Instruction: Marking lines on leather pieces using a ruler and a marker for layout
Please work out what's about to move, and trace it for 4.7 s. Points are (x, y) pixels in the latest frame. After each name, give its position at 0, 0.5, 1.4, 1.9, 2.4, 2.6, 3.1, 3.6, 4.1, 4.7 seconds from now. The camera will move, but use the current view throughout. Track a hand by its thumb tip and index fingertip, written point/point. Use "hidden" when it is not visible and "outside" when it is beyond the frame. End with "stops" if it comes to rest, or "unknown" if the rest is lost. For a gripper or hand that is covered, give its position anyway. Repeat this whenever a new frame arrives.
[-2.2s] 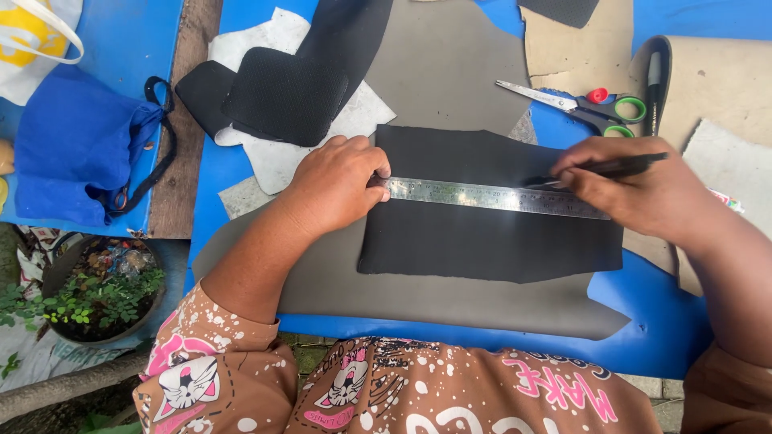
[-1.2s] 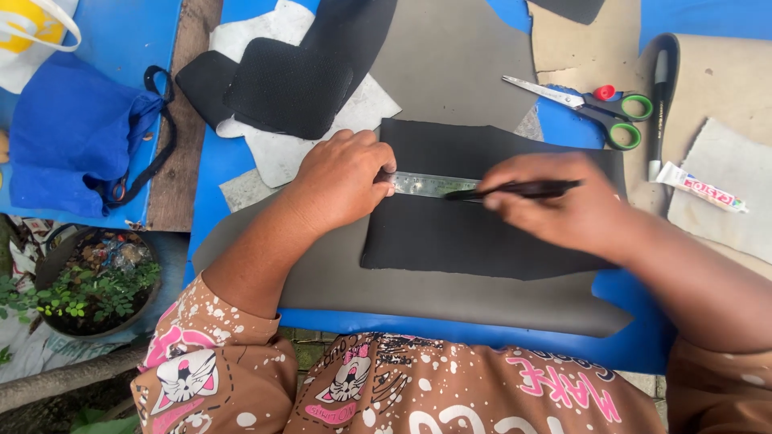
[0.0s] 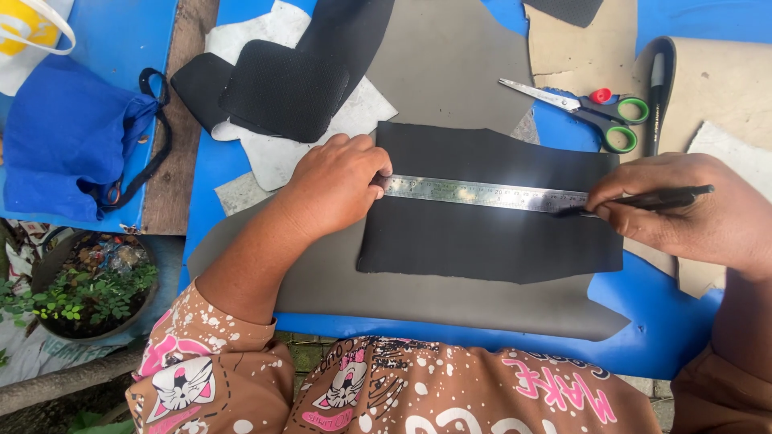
black marking pen: (635, 201) (648, 197) (526, 155) (664, 159) (624, 160) (624, 154) (517, 131) (432, 141) (466, 139) (579, 155)
left hand: (373, 186)/(379, 187) (374, 186)/(378, 186) (377, 185)/(378, 173) (372, 185)/(379, 185) (371, 185)/(372, 189) (379, 181)/(377, 174) (374, 167)/(372, 170) (447, 270)/(435, 196) (454, 264)/(437, 193) (455, 253)/(448, 188)
right hand: (604, 216)/(591, 210) (628, 209)/(605, 210) (508, 162)/(496, 168) (636, 172)/(622, 172) (598, 171)/(581, 168) (591, 165)/(582, 156) (492, 135)/(488, 130) (413, 146)/(407, 140) (445, 149)/(437, 147) (551, 162)/(541, 167)

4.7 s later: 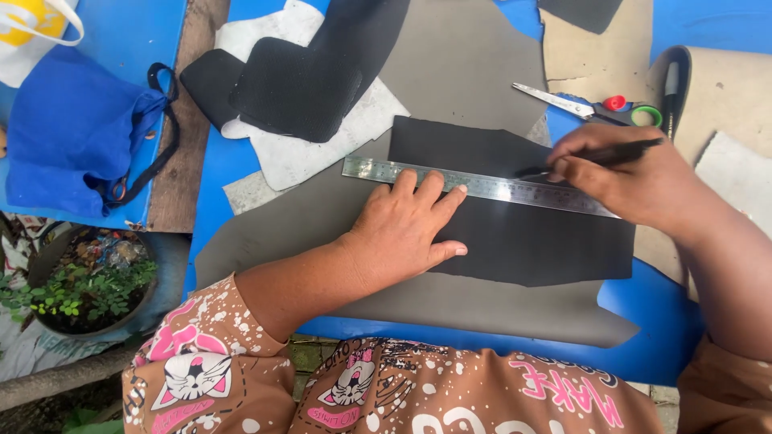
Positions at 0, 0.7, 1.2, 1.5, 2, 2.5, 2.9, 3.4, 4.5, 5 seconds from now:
black marking pen: (591, 157) (694, 174) (716, 192) (689, 211) (681, 200) (437, 197) (508, 204) (582, 213) (723, 209) (461, 138)
left hand: (463, 252)/(457, 187) (457, 245)/(457, 188) (456, 244)/(458, 187) (454, 244)/(456, 187) (451, 231)/(450, 178) (382, 165)/(401, 170) (386, 180)/(400, 170) (381, 174)/(398, 181) (384, 173)/(405, 177) (463, 277)/(456, 203)
right hand: (562, 164)/(551, 168) (668, 176)/(649, 179) (685, 193)/(673, 196) (657, 218)/(646, 213) (645, 199)/(637, 197) (420, 201)/(412, 194) (480, 205)/(477, 204) (558, 212)/(548, 209) (679, 211)/(676, 202) (437, 149)/(434, 141)

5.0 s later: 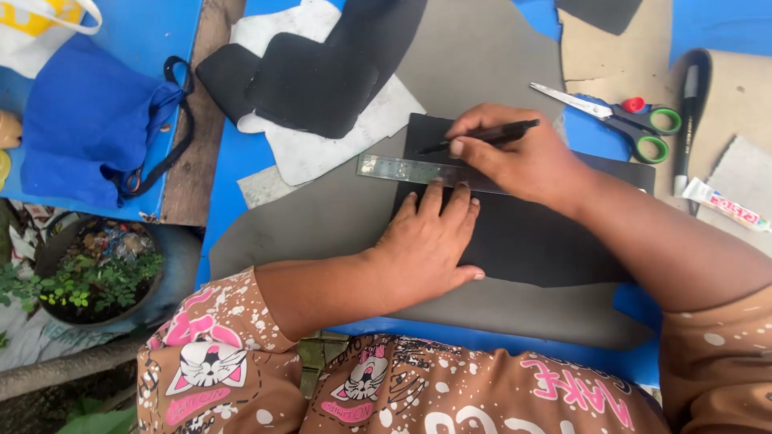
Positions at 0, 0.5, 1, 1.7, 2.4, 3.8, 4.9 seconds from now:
black marking pen: (480, 136) (542, 146) (584, 157) (695, 173) (735, 215) (514, 201) (681, 216)
left hand: (476, 276)/(471, 201) (483, 275)/(472, 199) (478, 275)/(469, 202) (474, 272)/(473, 199) (475, 271)/(473, 198) (389, 164)/(412, 168) (408, 176)/(412, 165)
right hand: (455, 146)/(453, 138) (515, 152)/(511, 157) (556, 165)/(550, 168) (659, 182)/(654, 179) (698, 207)/(699, 205) (493, 211)/(483, 201) (646, 225)/(634, 208)

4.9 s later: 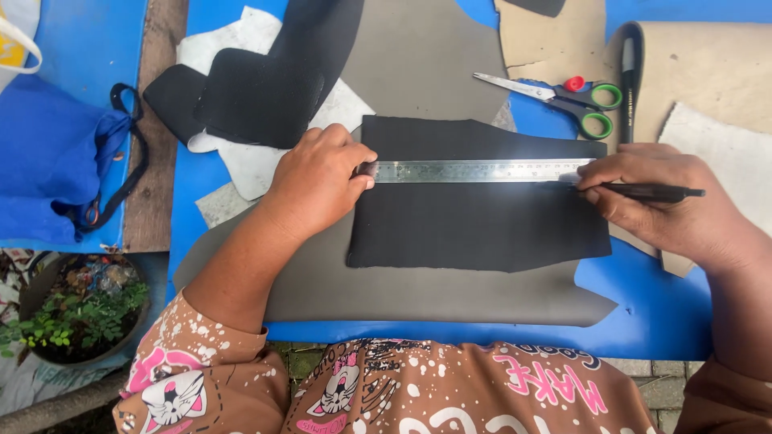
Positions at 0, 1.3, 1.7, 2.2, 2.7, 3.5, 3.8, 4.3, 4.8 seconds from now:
black marking pen: (625, 189) (437, 132) (403, 139) (537, 125) (592, 135) (684, 140) (678, 146) (408, 139) (484, 127)
left hand: (366, 179)/(369, 168) (451, 274)/(449, 207) (450, 272)/(447, 208) (448, 273)/(446, 207) (448, 274)/(446, 209) (446, 270)/(446, 207) (448, 269)/(446, 206) (440, 263)/(431, 196) (445, 263)/(430, 193)
right hand: (593, 202)/(582, 187) (405, 140)/(408, 133) (374, 145)/(377, 142) (505, 131)/(504, 135) (562, 143)/(556, 147) (640, 136)/(646, 144) (635, 136)/(632, 144) (384, 151)/(385, 144) (456, 135)/(459, 146)

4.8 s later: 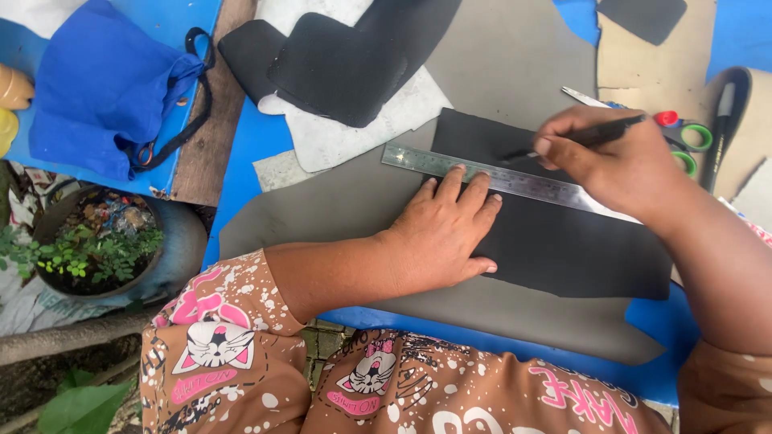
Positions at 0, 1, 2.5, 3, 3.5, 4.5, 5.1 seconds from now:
steel ruler: (516, 182) (526, 185) (523, 184) (551, 188) (538, 184) (487, 173) (499, 177)
black marking pen: (574, 137) (725, 189) (533, 190) (536, 200) (535, 238) (568, 243) (546, 246)
rectangular black leather piece: (538, 206) (538, 206) (538, 206) (578, 216) (584, 217) (542, 211) (528, 213)
left hand: (493, 268)/(494, 194) (486, 262)/(493, 196) (422, 140)/(432, 132) (420, 161)/(428, 153) (468, 187)/(501, 170) (446, 178)/(455, 158) (449, 176)/(452, 158)
right hand: (541, 141)/(541, 152) (683, 191)/(686, 190) (508, 197)/(503, 188) (508, 207)/(501, 198) (516, 252)/(508, 234) (556, 258)/(538, 243) (537, 262)/(515, 248)

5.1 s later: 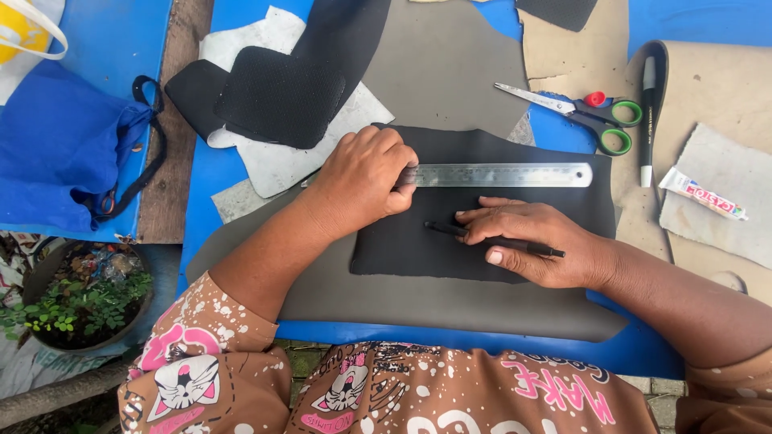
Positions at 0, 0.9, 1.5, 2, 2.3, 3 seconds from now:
black marking pen: (495, 239) (428, 143) (470, 145) (619, 153) (638, 154) (659, 171)
left hand: (405, 182)/(404, 164) (449, 278)/(423, 197) (456, 265)/(426, 187) (451, 258)/(424, 188) (427, 225)/(425, 192) (398, 174)/(401, 175)
right hand: (488, 255)/(467, 244) (405, 153)/(410, 143) (447, 151)/(449, 153) (586, 159)/(587, 162) (607, 164)/(606, 165) (636, 188)/(627, 186)

